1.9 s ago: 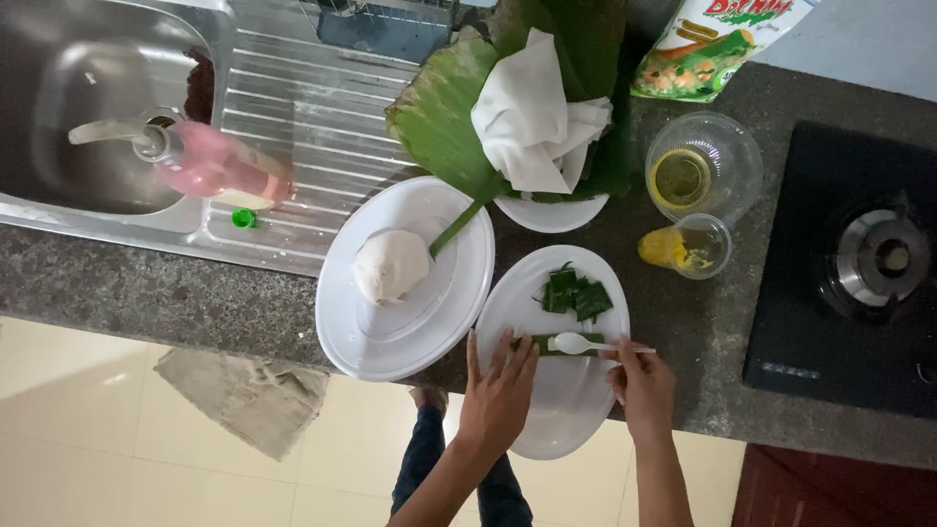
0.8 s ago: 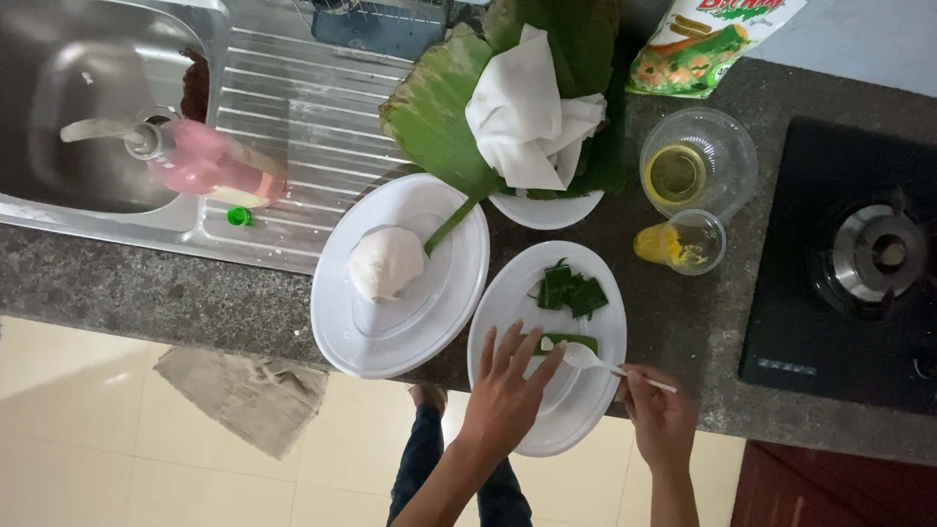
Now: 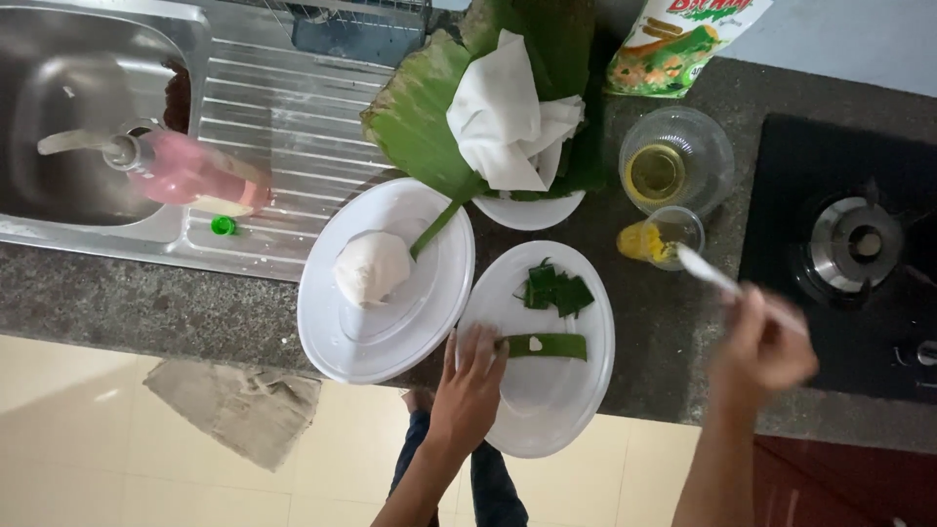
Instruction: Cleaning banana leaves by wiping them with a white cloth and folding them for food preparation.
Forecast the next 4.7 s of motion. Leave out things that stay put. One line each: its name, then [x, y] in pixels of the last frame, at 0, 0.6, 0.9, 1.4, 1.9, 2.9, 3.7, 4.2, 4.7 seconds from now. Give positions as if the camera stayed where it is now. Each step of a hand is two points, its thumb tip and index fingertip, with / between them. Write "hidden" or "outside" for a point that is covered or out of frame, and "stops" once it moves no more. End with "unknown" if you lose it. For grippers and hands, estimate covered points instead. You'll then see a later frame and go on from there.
white plastic spoon: [728, 285] [688, 233] [693, 278] [577, 375] [573, 355] [576, 346] [692, 259] [720, 269] [461, 286]
right hand: [755, 290]/[742, 293] [690, 236]/[691, 233] [709, 297]/[707, 288] [599, 390]/[591, 376] [604, 350]/[586, 354] [606, 336]/[583, 350] [706, 271]/[708, 255] [743, 294]/[748, 285] [477, 299]/[478, 289]

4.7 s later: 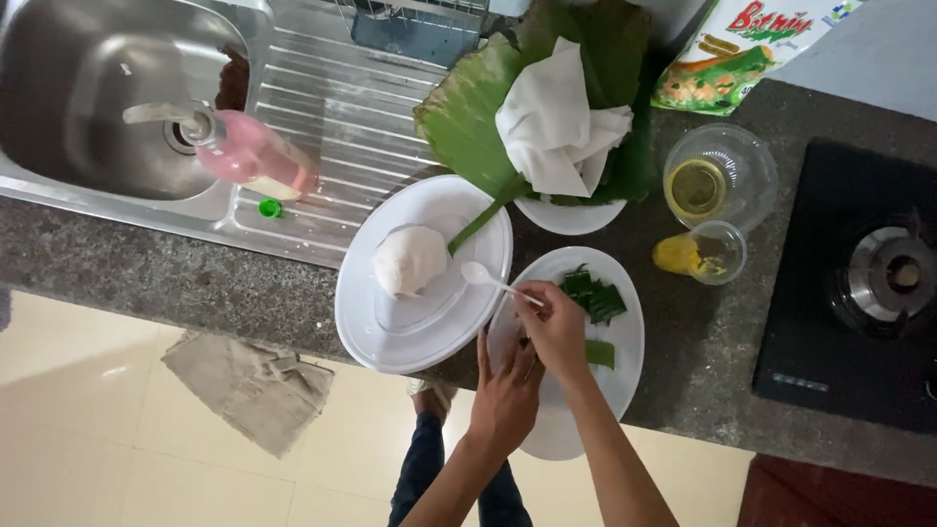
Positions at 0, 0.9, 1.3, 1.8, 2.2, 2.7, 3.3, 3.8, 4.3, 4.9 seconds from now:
banana leaf wrapper with dough: [590, 351] [564, 340] [566, 343] [566, 349] [581, 331] [587, 327] [585, 335] [579, 340] [571, 330] [586, 306]
left hand: [536, 380]/[552, 345] [534, 356]/[540, 335] [538, 360]/[535, 354] [555, 371]/[557, 347] [572, 323]/[578, 309] [580, 316]/[584, 300] [584, 297]/[590, 306] [581, 309]/[578, 308] [569, 293]/[581, 298] [574, 285]/[589, 299]
right hand: [514, 298]/[515, 289] [594, 344]/[615, 330] [583, 343]/[589, 340] [589, 361]/[580, 353] [602, 331]/[596, 325] [605, 325]/[601, 316] [605, 325]/[598, 309] [601, 326]/[594, 307] [593, 348]/[596, 323] [590, 340]/[585, 331]

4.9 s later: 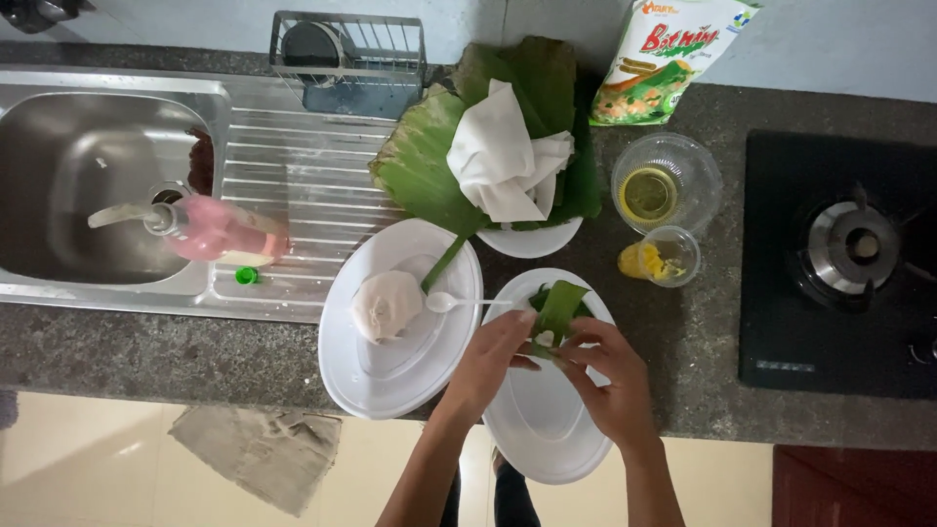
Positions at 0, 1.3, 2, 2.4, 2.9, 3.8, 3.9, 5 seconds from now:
banana leaf wrapper with dough: [550, 329] [551, 326] [548, 316] [546, 318] [547, 323] [558, 348] stops
left hand: [530, 313]/[552, 322] [547, 340]/[551, 332] [543, 336]/[535, 311] [544, 338]/[533, 311] [545, 343]/[534, 309] [553, 358]/[551, 338] [550, 356]/[560, 345] [549, 331]/[559, 331]
right hand: [562, 360]/[555, 352] [567, 352]/[573, 349] [550, 351]/[548, 360] [549, 350]/[541, 354] [540, 359]/[542, 370] [574, 339]/[573, 330] [574, 347]/[570, 333] [583, 362]/[563, 341]

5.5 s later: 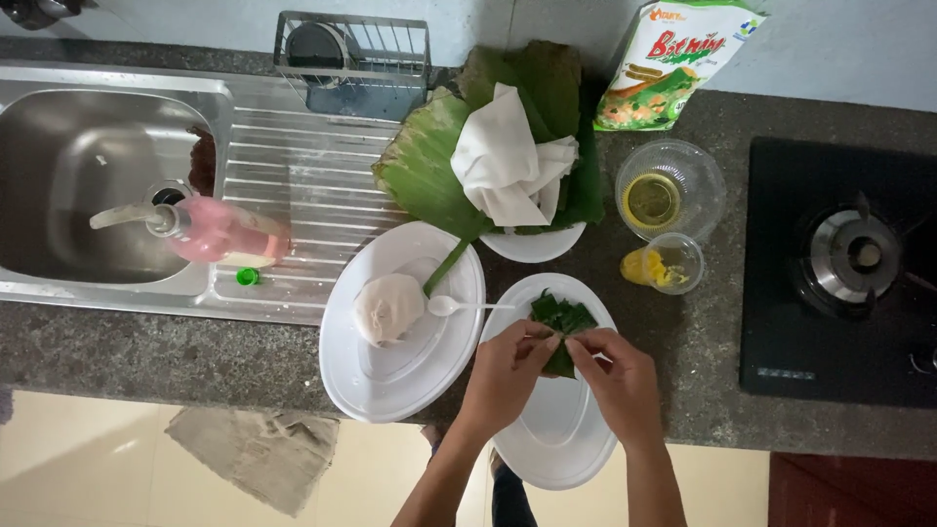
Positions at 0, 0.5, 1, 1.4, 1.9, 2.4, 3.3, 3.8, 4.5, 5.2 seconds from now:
banana leaf wrapper with dough: [559, 357] [560, 358] [565, 360] [565, 361] [562, 363] [562, 362] [548, 365] [541, 366] stops
left hand: [555, 342]/[559, 341] [559, 338]/[561, 344] [564, 344]/[566, 350] [565, 345]/[566, 350] [562, 345]/[567, 345] [560, 340]/[562, 344] [535, 378]/[541, 368] [530, 391]/[537, 376] [450, 330]/[447, 311] [438, 292]/[436, 272]
right hand: [572, 347]/[568, 346] [570, 347]/[566, 342] [575, 344]/[570, 345] [575, 345]/[569, 348] [571, 351]/[565, 356] [573, 348]/[568, 349] [569, 374]/[560, 361] [550, 376]/[554, 371] stops

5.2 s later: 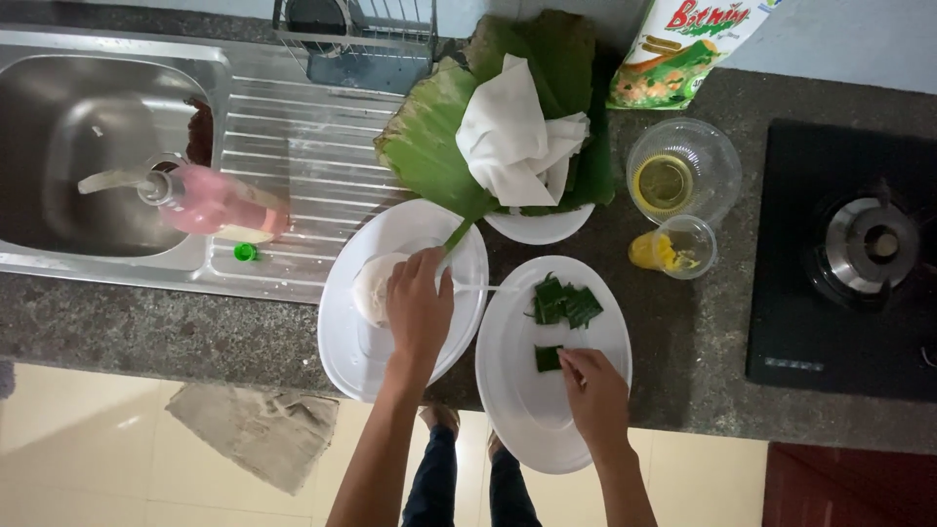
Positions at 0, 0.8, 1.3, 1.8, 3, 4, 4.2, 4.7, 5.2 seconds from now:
banana leaf wrapper with dough: [549, 357] [552, 354] [569, 365] hidden hidden [561, 357] [566, 365] [547, 363] [545, 358]
narrow banana leaf strip: [455, 239] [488, 300] [561, 348] [564, 341] [421, 224] stops
thin banana leaf tie string: hidden hidden hidden hidden [582, 357] [507, 349] [514, 344] [527, 338] [536, 347]
left hand: [443, 273]/[442, 252] [487, 295]/[494, 291] [552, 355]/[559, 349] [558, 358]/[563, 352] [575, 354]/[576, 359] [496, 350]/[495, 338] [505, 344]/[505, 332] [534, 343]/[531, 342] [525, 337]/[525, 336]
right hand: [562, 365]/[560, 350] [569, 360]/[566, 350] [572, 360]/[562, 356] [575, 360]/[566, 361] [566, 381]/[565, 389] [568, 361]/[579, 350] [581, 370]/[579, 362] [557, 359]/[554, 348] [558, 351]/[556, 344]

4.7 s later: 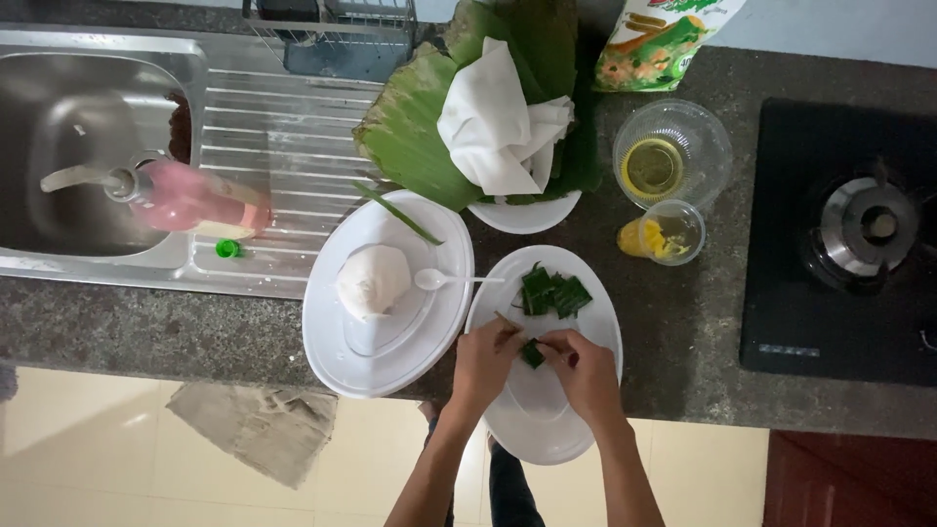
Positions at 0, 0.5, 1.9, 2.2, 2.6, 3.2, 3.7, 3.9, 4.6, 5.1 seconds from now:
thin banana leaf tie string: [512, 328] [521, 337] [553, 361] [552, 357] [538, 350] [539, 345] [541, 341] hidden hidden hidden
left hand: [519, 333]/[517, 332] [510, 327]/[511, 326] [527, 346]/[533, 333] [527, 348]/[535, 335] [526, 341]/[533, 329] [534, 344]/[544, 338] [539, 349]/[546, 338] [535, 349]/[542, 336] [530, 339]/[539, 330] [527, 333]/[536, 323]
right hand: [543, 349]/[540, 338] [544, 340]/[542, 334] [564, 381]/[568, 372] [563, 373]/[564, 370] [544, 359]/[544, 346] [543, 356]/[542, 348] [541, 356]/[539, 352] [541, 354]/[539, 344] [556, 339]/[552, 333] [545, 347]/[539, 341]

